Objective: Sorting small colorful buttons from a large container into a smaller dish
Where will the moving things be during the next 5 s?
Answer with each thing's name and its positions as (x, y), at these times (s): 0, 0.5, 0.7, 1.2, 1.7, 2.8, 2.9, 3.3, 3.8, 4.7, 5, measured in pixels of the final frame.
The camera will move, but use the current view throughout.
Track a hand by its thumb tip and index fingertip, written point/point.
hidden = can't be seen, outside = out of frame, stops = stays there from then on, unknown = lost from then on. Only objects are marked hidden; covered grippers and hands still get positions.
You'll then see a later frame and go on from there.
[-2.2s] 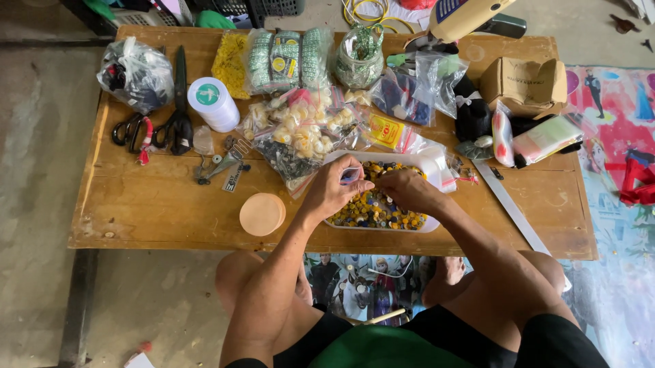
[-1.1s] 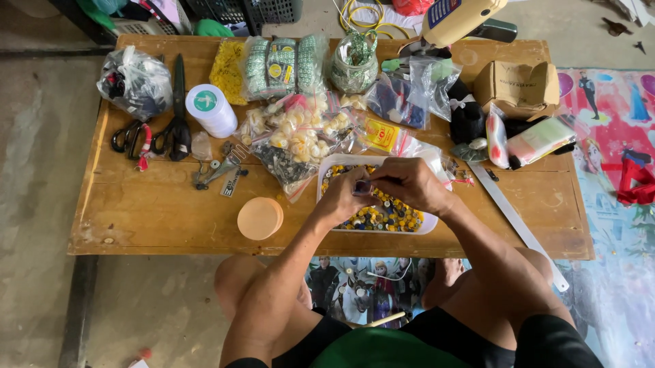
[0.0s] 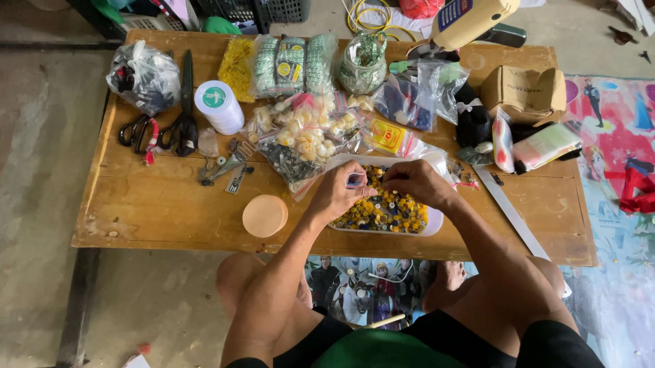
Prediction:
small clear zip bag of dark buttons: (356, 181) (361, 182) (365, 186) (359, 180) (360, 182) (372, 190) (366, 185) (362, 181) stops
left hand: (378, 192)/(364, 186) (380, 194)/(369, 187) (384, 200)/(372, 191) (381, 193)/(369, 184) (382, 195)/(370, 187) (390, 206)/(379, 196) (386, 200)/(376, 191) (383, 194)/(372, 184) stops
right hand: (384, 188)/(382, 185) (391, 173)/(392, 172) (388, 174)/(388, 174) (397, 200)/(395, 200) (399, 207)/(398, 210) (396, 185)/(391, 179) (400, 194)/(396, 189) (393, 205)/(386, 209) (387, 214)/(380, 212) (389, 209)/(384, 215) (394, 209)/(393, 211)

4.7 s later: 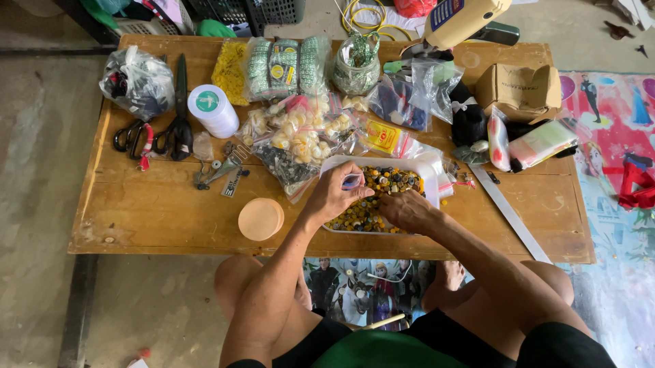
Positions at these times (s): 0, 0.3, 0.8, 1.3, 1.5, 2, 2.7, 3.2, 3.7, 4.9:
small clear zip bag of dark buttons: (352, 182) (351, 182) (352, 181) (352, 182) (354, 183) (371, 194) (358, 184) (363, 190) (356, 181) (345, 177)
left hand: (374, 193)/(363, 186) (373, 193)/(362, 186) (373, 194)/(362, 187) (374, 195)/(363, 187) (376, 195)/(365, 188) (387, 208)/(375, 200) (380, 198)/(369, 189) (381, 203)/(372, 194) (375, 193)/(365, 186) (366, 186)/(357, 179)
right hand: (385, 209)/(380, 216) (390, 209)/(389, 211) (397, 206)/(395, 214) (394, 211)/(392, 215) (393, 211)/(390, 212) (382, 193)/(378, 189) (405, 204)/(403, 207) (393, 194)/(389, 189) (397, 182)/(394, 177) (392, 199)/(389, 202)

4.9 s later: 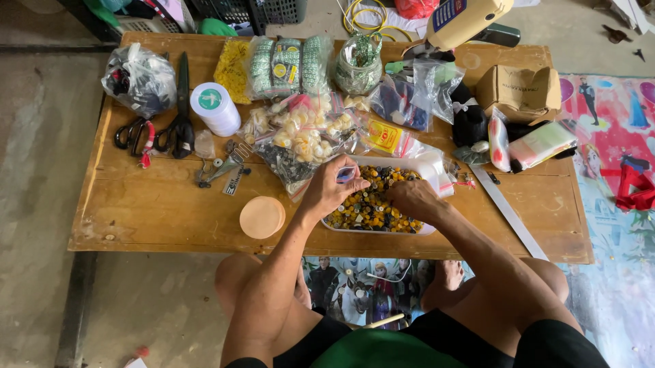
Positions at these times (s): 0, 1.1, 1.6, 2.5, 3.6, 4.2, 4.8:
right hand: (393, 198)/(389, 201) (397, 182)/(396, 182) (393, 183)/(392, 183) (391, 182)/(385, 178) (384, 180)/(380, 176) (397, 167)/(392, 161) (386, 177)/(387, 178)

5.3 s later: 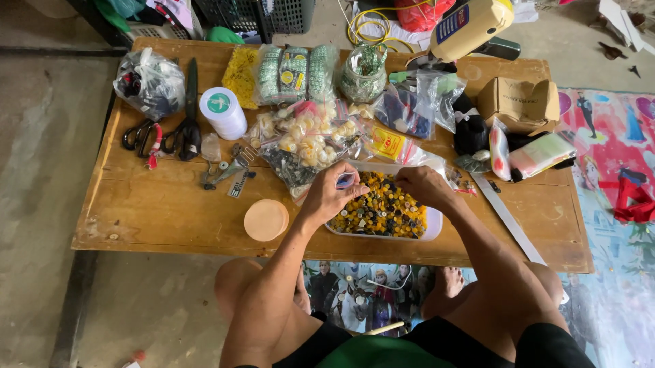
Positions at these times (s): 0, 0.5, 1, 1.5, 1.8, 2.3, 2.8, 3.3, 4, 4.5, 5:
small clear zip bag of dark buttons: (346, 181) (349, 184) (348, 184) (350, 184) (350, 184) (370, 193) (370, 192) (363, 188) (352, 179) (366, 177) (358, 182)
left hand: (367, 188)/(358, 183) (369, 192)/(361, 186) (369, 191)/(361, 186) (371, 192)/(362, 186) (371, 192)/(362, 186) (389, 207)/(378, 198) (390, 208)/(379, 196) (384, 201)/(374, 191) (375, 186)/(364, 181) (390, 185)/(379, 180) (380, 188)/(368, 183)
right hand: (396, 186)/(396, 183) (395, 193)/(389, 194) (395, 190)/(392, 191) (391, 199)/(389, 194) (393, 199)/(390, 194) (388, 188)/(384, 186) (383, 190)/(378, 184) (414, 161)/(416, 159) (399, 195)/(397, 192) (396, 188)/(393, 183) (399, 189)/(394, 183)

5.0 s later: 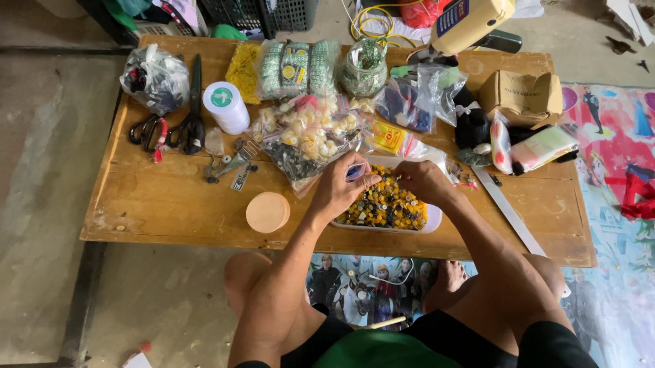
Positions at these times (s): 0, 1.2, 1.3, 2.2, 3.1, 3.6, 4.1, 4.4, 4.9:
small clear zip bag of dark buttons: (356, 172) (352, 171) (351, 171) (350, 172) (350, 174) (375, 183) (378, 185) (376, 184) (352, 166)
left hand: (378, 177)/(366, 172) (374, 179)/(363, 172) (372, 181)/(362, 173) (371, 181)/(361, 174) (370, 182)/(361, 175) (390, 194)/(382, 186) (394, 194)/(382, 187) (392, 194)/(380, 187) (372, 171)/(360, 167)
right hand: (399, 182)/(394, 176) (387, 177)/(387, 173) (383, 178)/(385, 175) (394, 181)/(393, 182) (393, 179)/(393, 180) (379, 188)/(377, 184) (385, 180)/(384, 180) (386, 178)/(381, 174) (395, 182)/(390, 179)

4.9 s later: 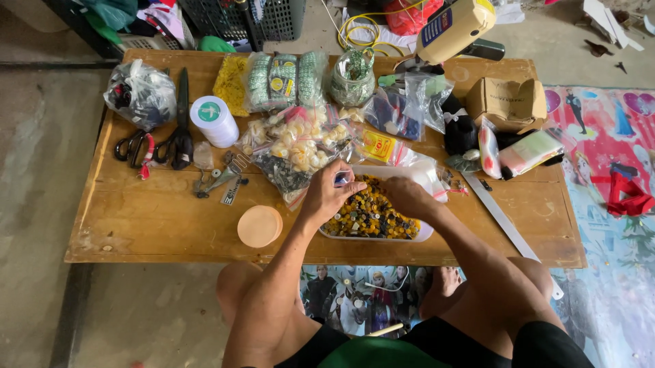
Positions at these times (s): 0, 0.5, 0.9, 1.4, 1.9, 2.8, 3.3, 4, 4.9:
small clear zip bag of dark buttons: (343, 179) (342, 179) (340, 182) (343, 184) (343, 184) (364, 195) (350, 183) stops
left hand: (364, 184)/(352, 180) (365, 184)/(352, 181) (363, 186)/(351, 183) (364, 188)/(353, 185) (365, 188)/(353, 185) (381, 206)/(371, 197) (372, 191)/(360, 185) stops
right hand: (387, 191)/(382, 188) (395, 184)/(391, 182) (395, 192)/(395, 193) (393, 192)/(392, 192) (392, 185)/(390, 186) (374, 192)/(367, 186) (404, 200)/(402, 200) (404, 197)/(404, 197) (403, 183)/(402, 185)

